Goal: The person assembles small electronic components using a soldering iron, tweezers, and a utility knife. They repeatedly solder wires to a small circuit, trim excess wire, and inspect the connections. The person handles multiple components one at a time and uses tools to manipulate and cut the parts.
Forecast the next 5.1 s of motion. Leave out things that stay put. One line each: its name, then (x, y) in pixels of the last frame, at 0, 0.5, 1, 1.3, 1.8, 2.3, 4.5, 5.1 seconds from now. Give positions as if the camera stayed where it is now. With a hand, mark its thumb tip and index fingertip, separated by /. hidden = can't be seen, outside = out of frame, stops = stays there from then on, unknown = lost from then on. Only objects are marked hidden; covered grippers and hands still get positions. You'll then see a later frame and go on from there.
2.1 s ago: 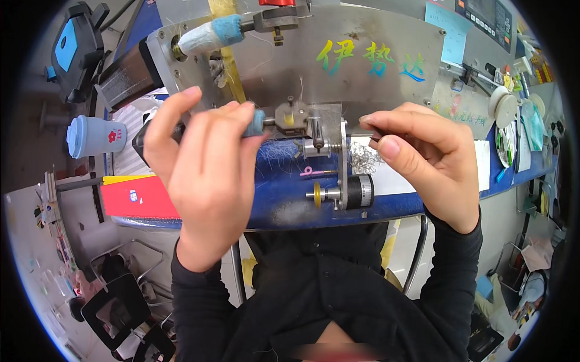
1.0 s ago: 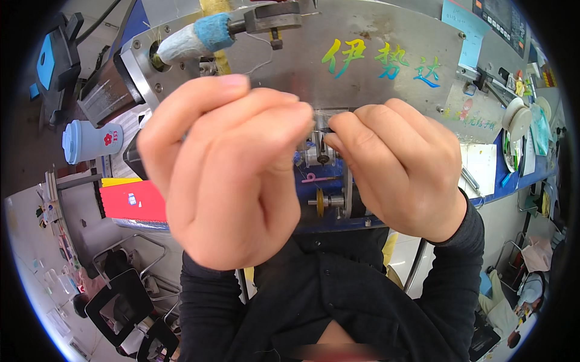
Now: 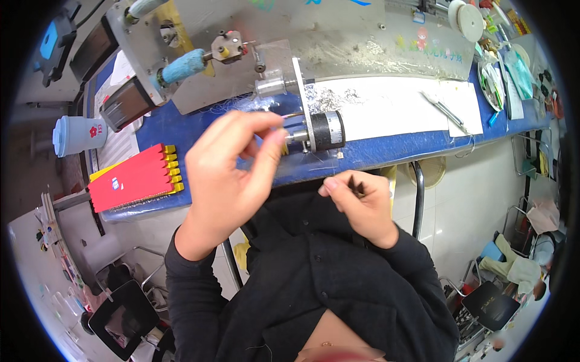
black-bladed thread snips: (357, 188) (375, 176) (364, 29) (297, 30) outside outside (391, 172) (310, 135)
white-and-blue wrapped spindle with clamp: (150, 5) (150, 5) (150, 5) (150, 5) (150, 5) outside outside outside
left hand: (276, 137)/(273, 124) (314, 182)/(315, 174) (207, 27)/(204, 15) (197, 13)/(190, 4) (205, 13)/(199, 8) (164, 21)/outside (230, 94)/(219, 87) (198, 97)/(191, 70)
right hand: (327, 183)/(322, 192) (336, 198)/(338, 214) (289, 44)/(270, 14) (269, 15)/outside (223, 23)/(204, 30) outside (358, 147)/(364, 116) (292, 98)/(269, 61)

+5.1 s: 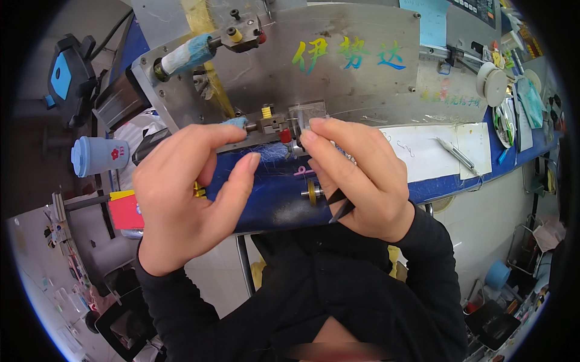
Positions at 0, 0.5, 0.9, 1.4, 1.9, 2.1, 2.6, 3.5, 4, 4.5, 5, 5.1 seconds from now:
black-bladed thread snips: (341, 205) (330, 181) (379, 209) (366, 222) (327, 175) (352, 189) (364, 216) (342, 146) (349, 156) (471, 245) (379, 251) (376, 254)
left hand: (239, 159)/(232, 135) (232, 143)/(228, 143) (239, 100)/(236, 107) (242, 140)/(234, 141) (240, 103)/(233, 110) (251, 96)/(239, 104) (273, 103)/(275, 102) (262, 101)/(262, 104) (228, 100)/(240, 95) (347, 226)/(341, 229) (344, 220)/(340, 226) (342, 221)/(338, 226)
right hand: (326, 163)/(310, 135) (328, 151)/(307, 118) (364, 167)/(365, 137) (354, 176)/(343, 153) (327, 145)/(305, 115) (341, 152)/(331, 122) (351, 177)/(345, 158) (324, 158)/(321, 104) (305, 133)/(297, 101) (443, 238)/(444, 225) (372, 236)/(363, 226) (368, 240)/(357, 228)

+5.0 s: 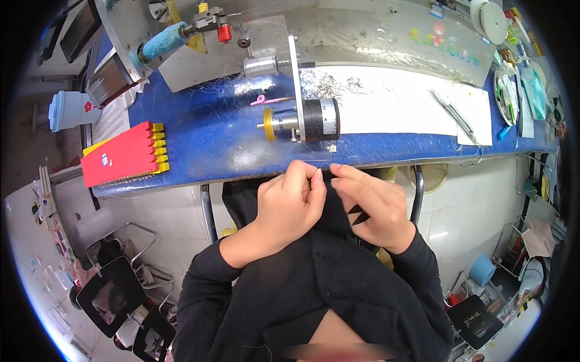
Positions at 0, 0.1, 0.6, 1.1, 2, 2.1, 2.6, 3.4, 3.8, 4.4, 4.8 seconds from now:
black-bladed thread snips: (359, 214) (355, 218) (391, 184) (325, 65) (326, 43) (340, 69) (329, 148) (315, 217) (345, 209) (350, 196) (322, 234)
blue-wrapped spindle with red-lever clamp: (183, 32) (183, 32) (183, 32) (199, 43) (191, 35) (183, 34) stops
small metal hook with thin line: hidden hidden hidden hidden hidden hidden (193, 176) (264, 193) (286, 173) (299, 180) (255, 210)
left hand: (317, 173)/(311, 180) (315, 175)/(309, 180) (231, 135)/(214, 100) (182, 66)/(177, 31) (181, 58)/(187, 29) (170, 67)/(185, 37) (195, 175)/(189, 174) (251, 185)/(266, 190) (289, 188)/(303, 206) (298, 195)/(301, 210) (251, 224)/(254, 202)
right hand: (351, 197)/(339, 180) (345, 200)/(331, 181) (359, 173)/(350, 162) (294, 31)/(270, 1) (277, 27)/(266, 2) (296, 42)/(284, 14) (267, 228)/(237, 204) (282, 209)/(269, 200) (307, 185)/(292, 169) (310, 179)/(296, 170) (285, 215)/(255, 207)

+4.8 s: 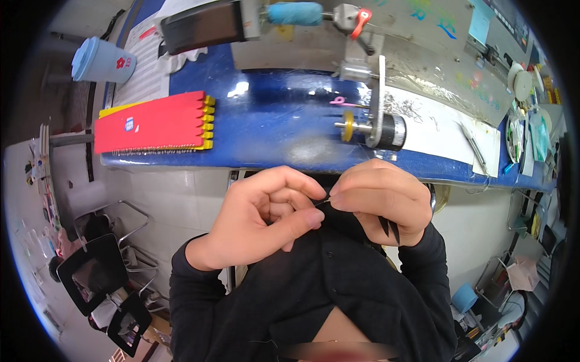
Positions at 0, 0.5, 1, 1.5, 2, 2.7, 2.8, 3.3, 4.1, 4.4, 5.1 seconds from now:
black-bladed thread snips: (390, 226) (257, 211) (223, 159) (220, 154) (337, 110) outside outside outside (407, 72) (406, 83) (392, 83)
blue-wrapped spindle with red-lever clamp: (320, 15) (320, 15) (320, 15) (320, 15) (320, 15) (320, 15) (320, 15) (320, 15) (320, 15) (320, 15) (315, 26)
small metal hook with thin line: (324, 201) (216, 188) (110, 156) (113, 154) hidden hidden hidden hidden hidden hidden hidden
left hand: (316, 215)/(318, 194) (210, 187)/(216, 189) (112, 152)/(118, 151) (117, 151)/(124, 152) (128, 101)/(123, 101) outside outside outside outside outside (290, 40)/(317, 4)
right hand: (349, 209)/(338, 196) (236, 192)/(206, 186) (213, 160)/(193, 133) (212, 157)/(194, 134) (304, 137)/(297, 68) outside outside outside (411, 81)/(392, 58) (411, 93)/(391, 70) (392, 54)/(376, 60)

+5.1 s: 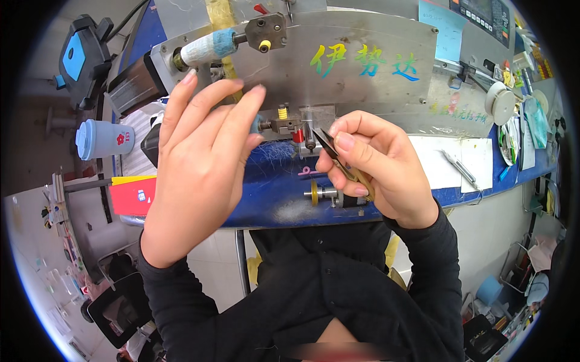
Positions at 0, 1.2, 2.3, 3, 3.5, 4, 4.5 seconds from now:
black-bladed thread snips: (343, 163) (362, 175) (345, 117) (421, 131) (437, 186) (441, 213) (410, 207)
silver soldering pen: (460, 168) (460, 168) (460, 168) (457, 164) (455, 162) (421, 179) (387, 169)
thin wound line end: (311, 122) (311, 122) (305, 125) (338, 102) (309, 182) (321, 171) (324, 173)
left hand: (248, 139)/(260, 103) (234, 103)/(231, 88) (311, 139)/(299, 163) (321, 115)/(306, 95) (294, 184)/(286, 176) (302, 174)/(302, 173) (313, 176)/(311, 177)
right hand: (340, 134)/(327, 140) (357, 183)/(340, 169) (310, 107)/(313, 113) (351, 111)/(345, 100) (461, 170)/(461, 157) (426, 185)/(429, 157) (397, 177)/(395, 147)

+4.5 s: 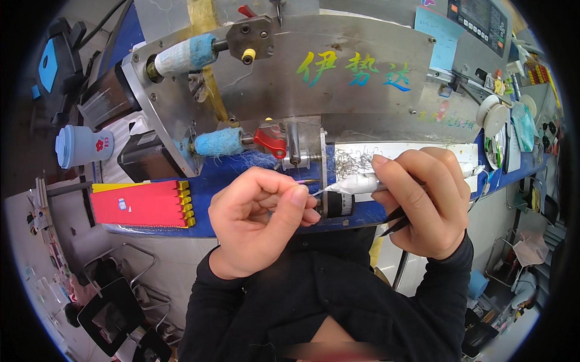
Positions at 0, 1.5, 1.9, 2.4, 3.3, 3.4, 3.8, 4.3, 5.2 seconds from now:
black-bladed thread snips: (396, 221) (395, 220) (395, 222) (396, 222) (460, 196) (451, 182) (407, 195) (394, 208) (360, 240)
silver soldering pen: (373, 183) (372, 183) (372, 186) (373, 186) (441, 174) (438, 163) stops
thin wound line end: (308, 188) (315, 191) (314, 192) (315, 193) (311, 185) (313, 188) (321, 189) (317, 185) (317, 192)
left hand: (297, 190)/(295, 191) (303, 193)/(301, 191) (303, 191)/(301, 191) (303, 191)/(301, 191) (295, 189)/(293, 188) (298, 188)/(294, 188) (301, 186)/(298, 191) (299, 193)/(299, 196) (305, 195)/(299, 202)
right hand: (383, 189)/(383, 161) (381, 193)/(382, 168) (378, 194)/(381, 171) (380, 194)/(382, 170) (439, 182)/(445, 163) (443, 175)/(442, 155) (395, 205)/(405, 174) (343, 196)/(341, 180) (333, 217)/(334, 190)

